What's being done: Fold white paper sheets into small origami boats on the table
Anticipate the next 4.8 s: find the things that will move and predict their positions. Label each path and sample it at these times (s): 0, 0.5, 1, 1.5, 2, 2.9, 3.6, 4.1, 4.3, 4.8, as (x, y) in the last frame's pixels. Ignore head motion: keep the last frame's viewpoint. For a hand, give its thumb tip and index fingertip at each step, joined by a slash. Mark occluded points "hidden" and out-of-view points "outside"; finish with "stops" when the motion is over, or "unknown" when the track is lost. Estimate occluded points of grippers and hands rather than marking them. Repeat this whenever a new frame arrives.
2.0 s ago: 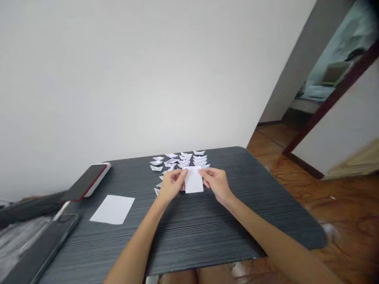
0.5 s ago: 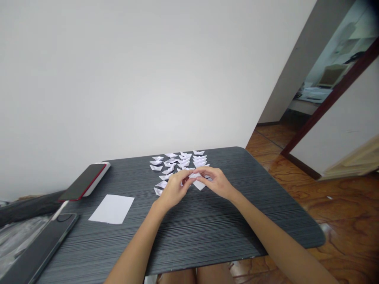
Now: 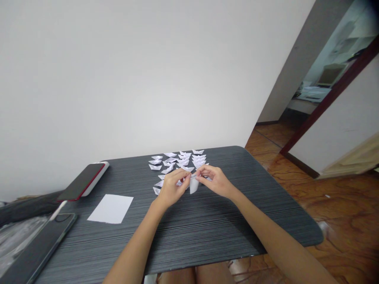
folded white paper sheet: (194, 184) (197, 184) (197, 185) (197, 182) (194, 178) (191, 188) (178, 172) (197, 175) (199, 174) (195, 178)
left hand: (190, 177)/(193, 179) (191, 178)/(195, 183) (193, 178)/(196, 181) (192, 176)/(193, 180) (189, 172)/(189, 176) (191, 174)/(189, 184) (172, 163)/(176, 174) (187, 170)/(191, 166) (191, 175)/(194, 165) (188, 174)/(190, 173)
right hand: (197, 178)/(197, 177) (199, 176)/(199, 175) (199, 176)/(199, 173) (198, 174)/(198, 175) (195, 178)/(197, 181) (192, 185)/(193, 189) (201, 169)/(199, 173) (197, 170)/(199, 178) (200, 169)/(200, 177) (199, 176)/(195, 169)

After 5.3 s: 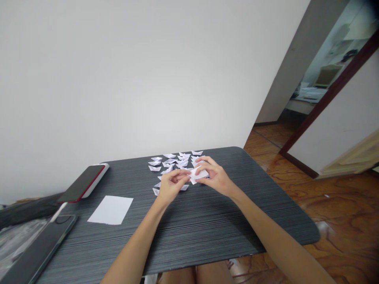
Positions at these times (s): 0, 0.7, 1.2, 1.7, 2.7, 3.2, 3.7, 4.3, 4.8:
folded white paper sheet: (197, 175) (197, 173) (197, 174) (198, 175) (199, 173) (197, 177) (198, 179) (202, 181) (203, 184)
left hand: (190, 177)/(191, 174) (190, 175)/(192, 173) (194, 178)/(195, 179) (196, 179)/(197, 186) (190, 176)/(194, 178) (192, 177)/(195, 180) (190, 174)/(196, 177) (194, 179)/(196, 186) (196, 184)/(196, 192)
right hand: (196, 180)/(196, 175) (198, 172)/(201, 173) (198, 173)/(202, 176) (196, 175)/(202, 177) (199, 172)/(198, 173) (195, 177)/(193, 173) (198, 174)/(193, 174) (202, 178)/(198, 180) (202, 182)/(199, 185)

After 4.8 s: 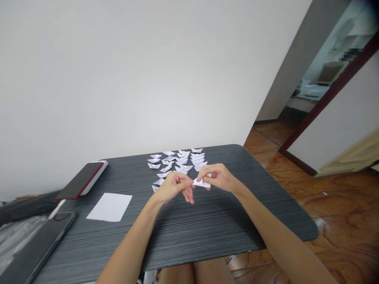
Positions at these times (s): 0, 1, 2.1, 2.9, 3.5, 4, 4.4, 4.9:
folded white paper sheet: (201, 182) (200, 180) (201, 177) (200, 175) (202, 171) (201, 172) (196, 168) (197, 169)
left hand: (195, 182)/(195, 190) (193, 177)/(194, 183) (197, 180)/(196, 194) (196, 175)/(197, 183) (195, 175)/(196, 174) (197, 176)/(198, 180) stops
right hand: (201, 180)/(198, 183) (202, 179)/(199, 182) (199, 177)/(195, 173) (198, 172)/(195, 172) (201, 168)/(196, 168) (199, 175)/(194, 168) (198, 169)/(200, 169) (199, 171)/(202, 171)

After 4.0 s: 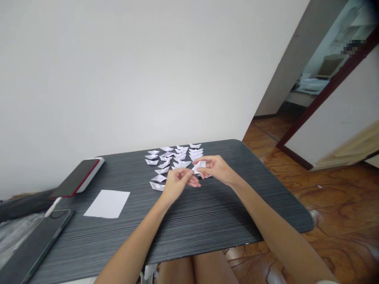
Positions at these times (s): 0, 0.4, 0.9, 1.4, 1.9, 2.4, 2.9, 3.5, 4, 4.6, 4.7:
folded white paper sheet: (199, 167) (194, 164) (196, 164) (200, 169) (200, 169) (192, 179) (196, 175) (196, 176) (194, 180) (193, 176) (193, 176)
left hand: (196, 171)/(196, 176) (193, 169)/(194, 171) (195, 171)/(196, 174) (200, 175)/(200, 178) (199, 173)/(199, 176) (192, 170)/(192, 172) (193, 174)/(195, 183) (195, 174)/(197, 178) (193, 173)/(192, 180) (188, 168)/(193, 165) (187, 168)/(191, 165)
right hand: (197, 170)/(192, 164) (197, 165)/(198, 164) (197, 167)/(200, 166) (196, 168)/(196, 170) (199, 159)/(195, 166) (193, 177)/(193, 181) (196, 173)/(196, 177) (195, 172)/(198, 179) (193, 179)/(197, 183) (192, 174)/(195, 180) (192, 172)/(192, 174)

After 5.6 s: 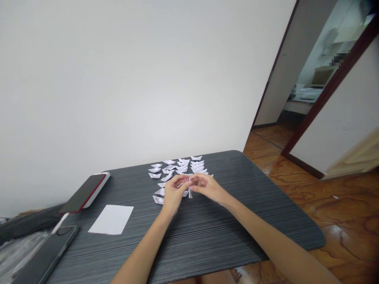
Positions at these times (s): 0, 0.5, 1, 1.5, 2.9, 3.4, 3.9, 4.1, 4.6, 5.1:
folded white paper sheet: (190, 189) (190, 192) (196, 230) (203, 229) (197, 215) (190, 188) (191, 189) (191, 190) (195, 211) (195, 210)
left hand: (191, 181)/(190, 178) (193, 183)/(190, 179) (192, 220)/(195, 218) (200, 240)/(205, 232) (198, 218)/(197, 207) (192, 191)/(191, 178) (189, 188)/(188, 177) (192, 191)/(193, 184) (190, 212)/(194, 213) (189, 210)/(192, 211)
right hand: (190, 188)/(187, 181) (190, 186)/(192, 186) (196, 217)/(197, 217) (207, 237)/(199, 231) (200, 219)/(199, 217) (195, 191)/(192, 192) (193, 188)/(195, 180) (192, 191)/(191, 184) (200, 211)/(198, 215) (202, 210)/(200, 212)

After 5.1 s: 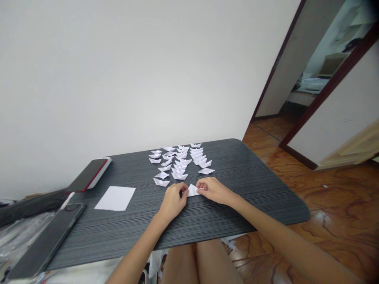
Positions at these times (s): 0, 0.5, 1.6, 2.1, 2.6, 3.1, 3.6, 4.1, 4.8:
folded white paper sheet: (192, 191) (192, 192) (196, 194) (187, 174) (188, 164) (191, 165) stops
left hand: (187, 191)/(190, 192) (187, 191)/(191, 191) (190, 199)/(190, 199) (183, 176)/(185, 171) (183, 165)/(185, 163) (185, 168)/(186, 164) (186, 169)/(188, 167) stops
right hand: (199, 191)/(198, 193) (199, 191)/(195, 190) (201, 199)/(198, 190) (197, 176)/(199, 176) (194, 165)/(193, 164) (195, 166)/(195, 164) (197, 166)/(197, 164) (198, 162)/(193, 161) (198, 164)/(193, 160)

